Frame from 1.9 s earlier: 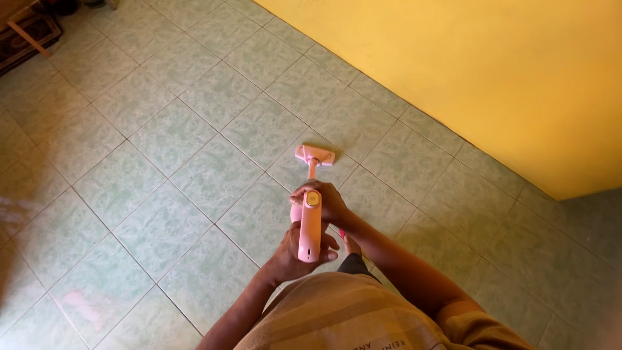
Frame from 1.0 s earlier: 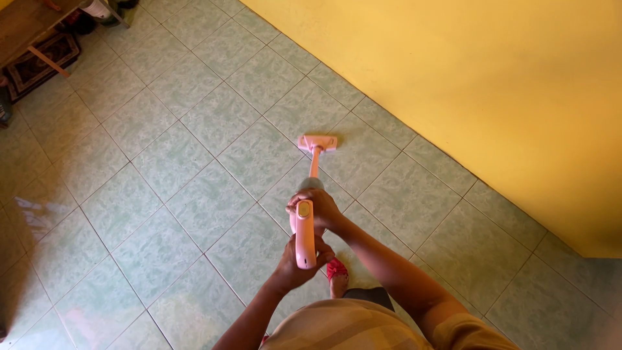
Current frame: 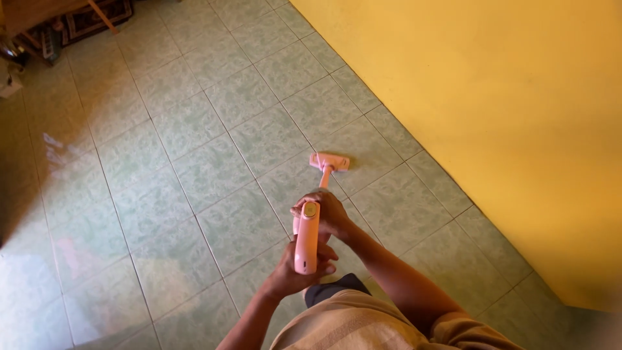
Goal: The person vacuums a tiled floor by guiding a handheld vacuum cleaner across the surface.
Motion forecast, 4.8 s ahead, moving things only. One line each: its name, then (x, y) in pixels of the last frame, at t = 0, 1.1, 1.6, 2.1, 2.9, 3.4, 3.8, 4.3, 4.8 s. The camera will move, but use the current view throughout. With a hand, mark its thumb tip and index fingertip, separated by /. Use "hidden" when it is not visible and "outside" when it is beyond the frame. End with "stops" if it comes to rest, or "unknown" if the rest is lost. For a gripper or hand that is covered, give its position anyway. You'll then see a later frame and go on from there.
pink stick vacuum cleaner: (312, 206) (364, 217) (407, 222) (431, 232) (451, 236) (501, 270) (535, 260) (513, 194) (523, 191)
left hand: (332, 269)/(330, 259) (394, 270)/(390, 268) (445, 281)/(442, 280) (481, 294)/(478, 294) (503, 298)/(497, 298) (569, 337)/(558, 328) (612, 328)/(601, 320) (573, 236)/(571, 237) (589, 232)/(585, 242)
right hand: (293, 211)/(300, 209) (341, 229)/(345, 224) (380, 226)/(385, 223) (403, 236)/(404, 232) (422, 237)/(420, 234) (470, 265)/(467, 263) (500, 265)/(499, 262) (488, 203)/(488, 200) (495, 196)/(495, 193)

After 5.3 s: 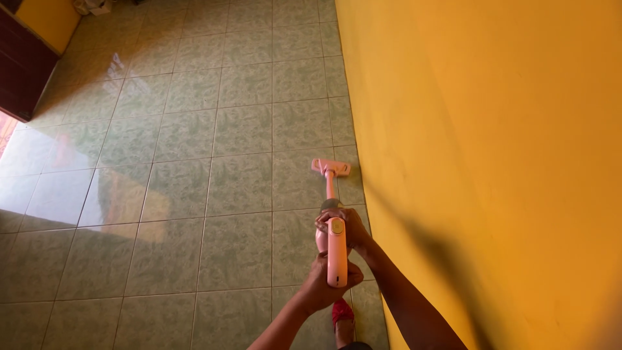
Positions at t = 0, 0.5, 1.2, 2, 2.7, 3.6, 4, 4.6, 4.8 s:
pink stick vacuum cleaner: (334, 221) (305, 243) (291, 252) (329, 317) (332, 335) outside outside outside outside
left hand: (356, 279)/(344, 280) (320, 308)/(318, 306) (307, 314)/(305, 311) outside outside outside outside outside outside
right hand: (314, 228)/(319, 226) (291, 245)/(295, 241) (276, 252)/(281, 247) (306, 314)/(311, 308) (308, 332)/(315, 327) outside outside outside outside

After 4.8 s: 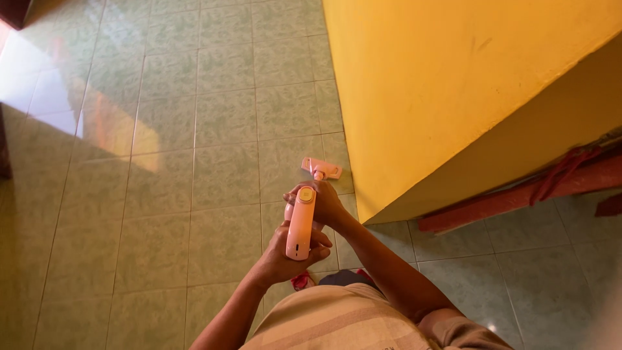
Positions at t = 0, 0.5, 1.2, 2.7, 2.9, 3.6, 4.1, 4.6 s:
pink stick vacuum cleaner: (306, 198) (336, 211) (357, 260) (438, 295) (457, 276) (451, 280) (394, 296) (364, 255)
left hand: (325, 251)/(324, 245) (365, 265)/(362, 259) (395, 323)/(392, 311) (501, 341)/(499, 333) (523, 305)/(521, 303) (517, 283)/(511, 283) (452, 297)/(447, 296) (416, 251)/(414, 253)
right hand: (286, 196)/(296, 198) (317, 212)/(320, 212) (335, 257)/(336, 253) (415, 304)/(411, 297) (435, 286)/(430, 279) (438, 296)/(431, 293) (384, 309)/(376, 301) (355, 271)/(347, 266)

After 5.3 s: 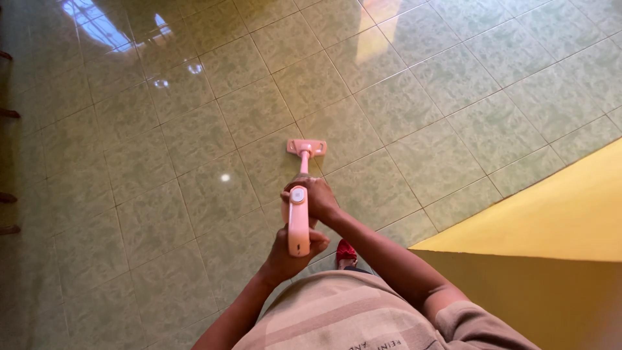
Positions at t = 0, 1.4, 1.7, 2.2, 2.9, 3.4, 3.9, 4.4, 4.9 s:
pink stick vacuum cleaner: (298, 195) (221, 129) (236, 112) (249, 94) (266, 97) (327, 91) (339, 66) (363, 51) (389, 55)
left hand: (323, 246)/(320, 241) (196, 171)/(196, 165) (209, 149)/(212, 146) (219, 128)/(222, 125) (223, 121)/(228, 119) (286, 116)/(292, 113) (296, 93)/(298, 93) (328, 72)/(327, 71) (355, 83)/(357, 78)
right hand: (284, 198)/(288, 195) (218, 122)/(225, 126) (235, 107)/(240, 112) (247, 91)/(251, 94) (270, 93)/(275, 100) (328, 88)/(333, 90) (334, 65)/(338, 67) (359, 52)/(365, 56) (381, 55)/(384, 58)

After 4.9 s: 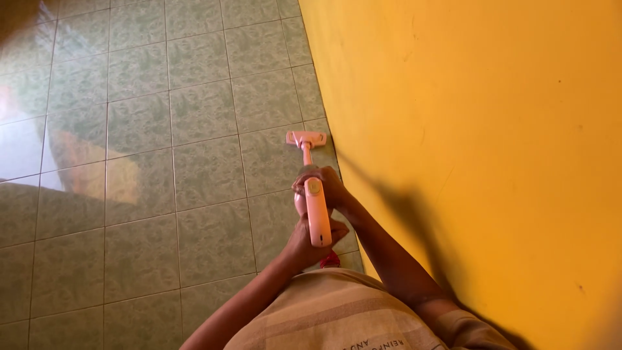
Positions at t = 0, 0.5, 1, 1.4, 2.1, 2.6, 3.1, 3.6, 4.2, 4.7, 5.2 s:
pink stick vacuum cleaner: (312, 186) (319, 186) (335, 179) (307, 163) (265, 134) (264, 108) (267, 94) (274, 72) (257, 91) (222, 101) (189, 123)
left hand: (341, 239)/(336, 234) (351, 237)/(352, 232) (363, 229)/(362, 229) (334, 205)/(335, 204) (286, 171)/(287, 170) (288, 141)/(289, 137) (301, 114)/(301, 114) (311, 94)/(308, 97) (297, 106)/(297, 104) (260, 113)/(257, 109) (229, 138)/(229, 135)
right hand: (296, 189)/(300, 186) (302, 187)/(308, 185) (316, 185)/(321, 183) (293, 172)/(296, 169) (255, 143)/(258, 140) (253, 120)/(256, 119) (253, 103)/(256, 103) (258, 83)/(259, 83) (249, 105)/(248, 104) (215, 116)/(214, 115) (183, 139)/(181, 137)

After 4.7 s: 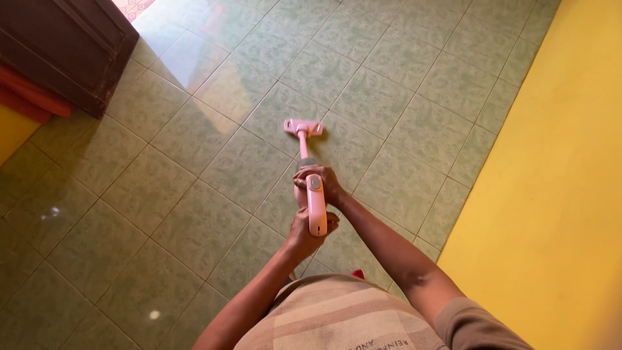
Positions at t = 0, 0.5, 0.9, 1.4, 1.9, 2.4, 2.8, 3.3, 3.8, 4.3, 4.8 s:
pink stick vacuum cleaner: (312, 179) (268, 177) (207, 218) (170, 199) (161, 164) (147, 146) (106, 126) (88, 100) (73, 89) (13, 33) outside
left hand: (335, 225)/(335, 219) (287, 225)/(289, 222) (237, 262)/(241, 258) (199, 240)/(201, 239) (198, 189)/(198, 187) (182, 162)/(181, 160) (137, 147)/(138, 149) (115, 117)/(116, 117) (112, 113)/(113, 115) (31, 44)/(28, 51) (54, 18)/(51, 18)
right hand: (296, 182)/(297, 178) (254, 182)/(254, 177) (195, 226)/(197, 223) (157, 206)/(160, 204) (153, 177)/(156, 173) (142, 162)/(146, 159) (96, 140)/(102, 139) (85, 115)/(90, 114) (67, 108)/(71, 105) (10, 49)/(28, 51) (31, 14)/(43, 18)

